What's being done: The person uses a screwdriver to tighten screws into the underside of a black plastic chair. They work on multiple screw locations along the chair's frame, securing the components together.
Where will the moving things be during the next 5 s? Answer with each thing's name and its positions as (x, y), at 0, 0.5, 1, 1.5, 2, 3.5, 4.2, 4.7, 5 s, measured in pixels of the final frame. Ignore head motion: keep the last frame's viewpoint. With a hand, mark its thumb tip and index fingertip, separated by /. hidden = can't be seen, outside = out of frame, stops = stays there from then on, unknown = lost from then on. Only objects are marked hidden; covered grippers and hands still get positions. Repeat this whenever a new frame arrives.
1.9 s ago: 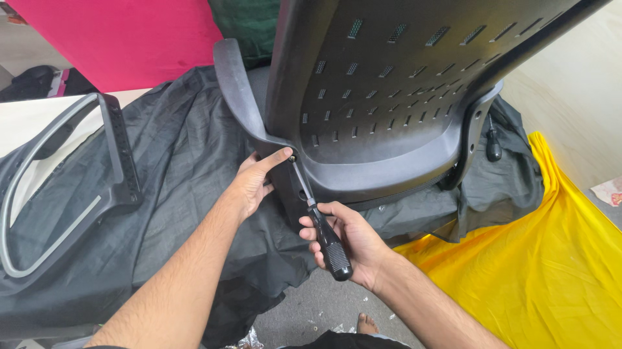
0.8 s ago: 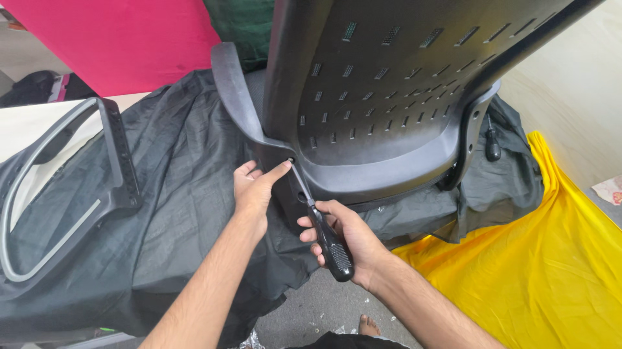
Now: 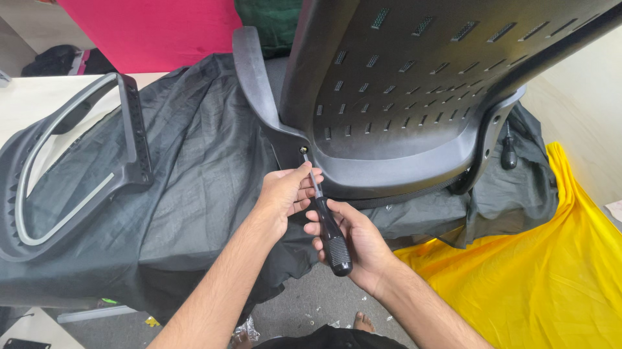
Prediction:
left hand: (307, 164)/(317, 175) (314, 167)/(315, 176) (313, 164)/(311, 171) (307, 162)/(309, 166) (308, 162)/(301, 156) (313, 163)/(314, 169) (301, 149)/(307, 158) stops
right hand: (331, 200)/(310, 217) (327, 202)/(311, 219) (323, 205)/(318, 217) (331, 202)/(313, 216) (320, 208)/(322, 217) (331, 201)/(323, 215) (322, 206)/(323, 216) (334, 200)/(313, 216) (327, 201)/(319, 216)

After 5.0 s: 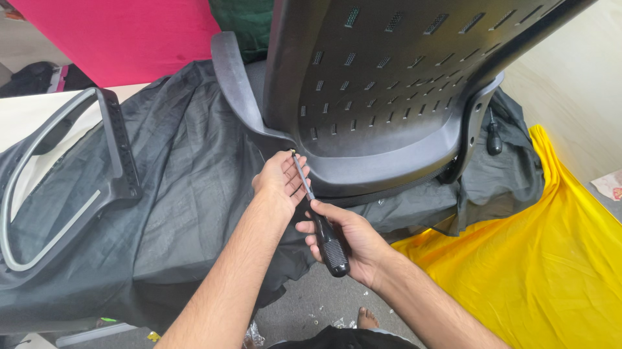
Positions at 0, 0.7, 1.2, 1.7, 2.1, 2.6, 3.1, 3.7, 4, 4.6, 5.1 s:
black-handled screwdriver: (318, 217) (320, 215) (328, 211) (321, 218) (321, 221) (326, 220) (333, 221) (335, 224) (338, 225) (360, 226) (439, 230)
brass-colored screw: (293, 151) (292, 151) (292, 152) hidden hidden hidden (288, 154) (264, 187) (242, 193) (322, 221) (410, 223)
left hand: (289, 152)/(297, 156) (290, 153)/(297, 159) (297, 158)/(303, 162) (294, 149)/(295, 158) (291, 153)/(286, 157) (292, 155)/(287, 160) (291, 158)/(284, 162) (270, 195)/(264, 193) (239, 201)/(238, 198) (316, 226)/(323, 222) (395, 224)/(393, 213)
right hand: (316, 201)/(309, 216) (319, 195)/(312, 212) (331, 192)/(301, 213) (317, 207)/(310, 217) (309, 211)/(312, 223) (317, 213)/(322, 224) (324, 212)/(330, 224) (325, 214)/(332, 226) (328, 217)/(336, 229) (338, 219)/(345, 234) (420, 227)/(416, 229)

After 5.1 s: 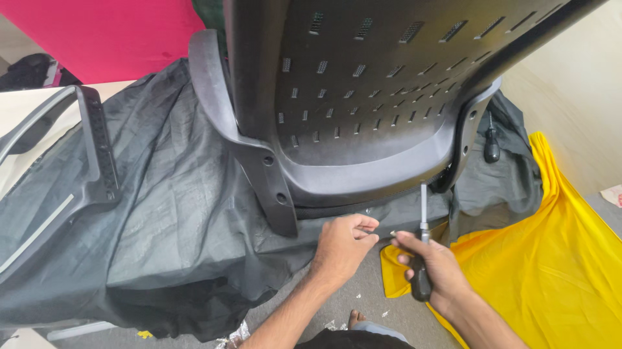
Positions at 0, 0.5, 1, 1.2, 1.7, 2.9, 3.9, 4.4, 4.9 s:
black-handled screwdriver: (424, 242) (519, 181) (471, 214) (421, 250) (324, 264) (295, 260) (304, 262) (307, 257) (300, 253)
brass-colored screw: (394, 235) (497, 175) (477, 172) stops
left hand: (375, 237)/(375, 224) (336, 212)/(333, 204) (272, 189)/(234, 198) (270, 173)/(250, 174) (290, 171)/(283, 172) (274, 183)/(277, 178) (279, 179)/(264, 182) (288, 203)/(264, 190) (289, 202)/(290, 214)
right hand: (404, 239)/(400, 240) (496, 179)/(496, 179) (464, 212)/(453, 215) (421, 250)/(403, 256) (313, 263)/(313, 268) (297, 245)/(285, 262) (302, 245)/(292, 263) (295, 248)/(295, 258) (294, 242)/(288, 256)

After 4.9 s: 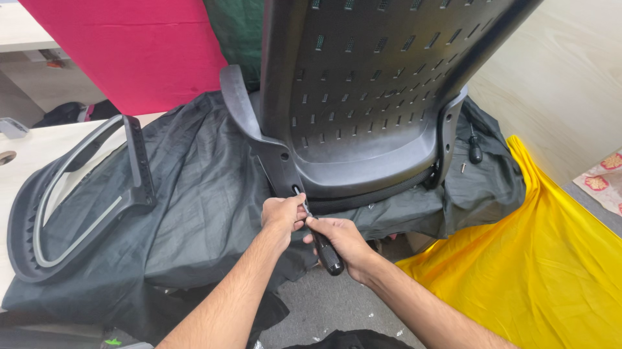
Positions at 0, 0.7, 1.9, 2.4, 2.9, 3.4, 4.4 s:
left hand: (303, 194)/(304, 206) (296, 160)/(270, 165) (294, 167)/(284, 171) (295, 165)/(288, 167) (295, 165)/(288, 170) (295, 166)/(288, 169) (294, 166)/(281, 174)
right hand: (310, 219)/(305, 234) (317, 219)/(304, 230) (306, 222)/(309, 233) (318, 219)/(308, 230) (316, 221)/(305, 239) (310, 231)/(320, 246) (318, 224)/(302, 240)

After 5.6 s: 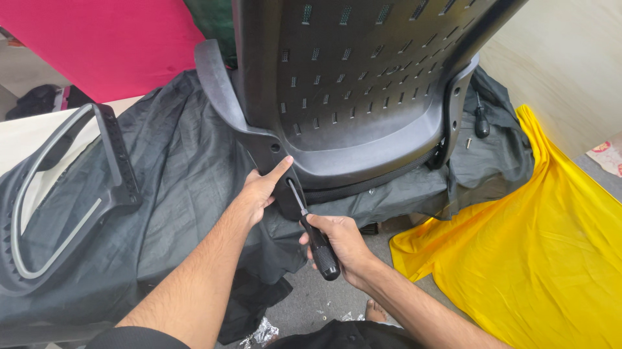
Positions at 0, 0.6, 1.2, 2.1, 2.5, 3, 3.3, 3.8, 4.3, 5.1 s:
black-handled screwdriver: (311, 229) (313, 231) (445, 209) (474, 169) (481, 163) stops
left hand: (288, 159)/(274, 170) (291, 160)/(272, 169) (329, 188)/(310, 184) (388, 143)/(389, 170) (378, 148)/(387, 168) (377, 146)/(384, 167) (380, 148)/(390, 167) (385, 147)/(397, 166) stops
right hand: (311, 216)/(305, 230) (302, 225)/(300, 228) (449, 204)/(435, 197) (481, 162)/(463, 169) (484, 152)/(469, 163) (479, 146)/(466, 160) (479, 146)/(466, 160) (477, 151)/(474, 165) (482, 150)/(465, 166) (488, 153)/(469, 160)

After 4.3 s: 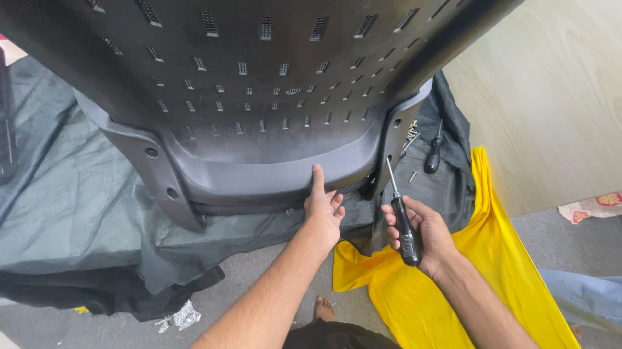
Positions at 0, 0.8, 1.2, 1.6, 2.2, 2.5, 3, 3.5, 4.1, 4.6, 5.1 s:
left hand: (316, 165)/(331, 188) (316, 166)/(329, 187) (315, 165)/(330, 186) (315, 165)/(330, 186) (315, 165)/(330, 186) (315, 165)/(330, 188) (318, 165)/(331, 186) (316, 165)/(329, 183) (327, 192)/(327, 199) (417, 250)/(398, 254) (402, 237)/(404, 241)
right hand: (406, 196)/(386, 209) (410, 202)/(389, 204) (403, 201)/(394, 209) (399, 198)/(383, 212) (388, 204)/(393, 220) (404, 207)/(393, 215) (407, 206)/(399, 214) (407, 200)/(390, 213) (404, 199)/(387, 211) (384, 201)/(392, 212) (394, 197)/(382, 206)

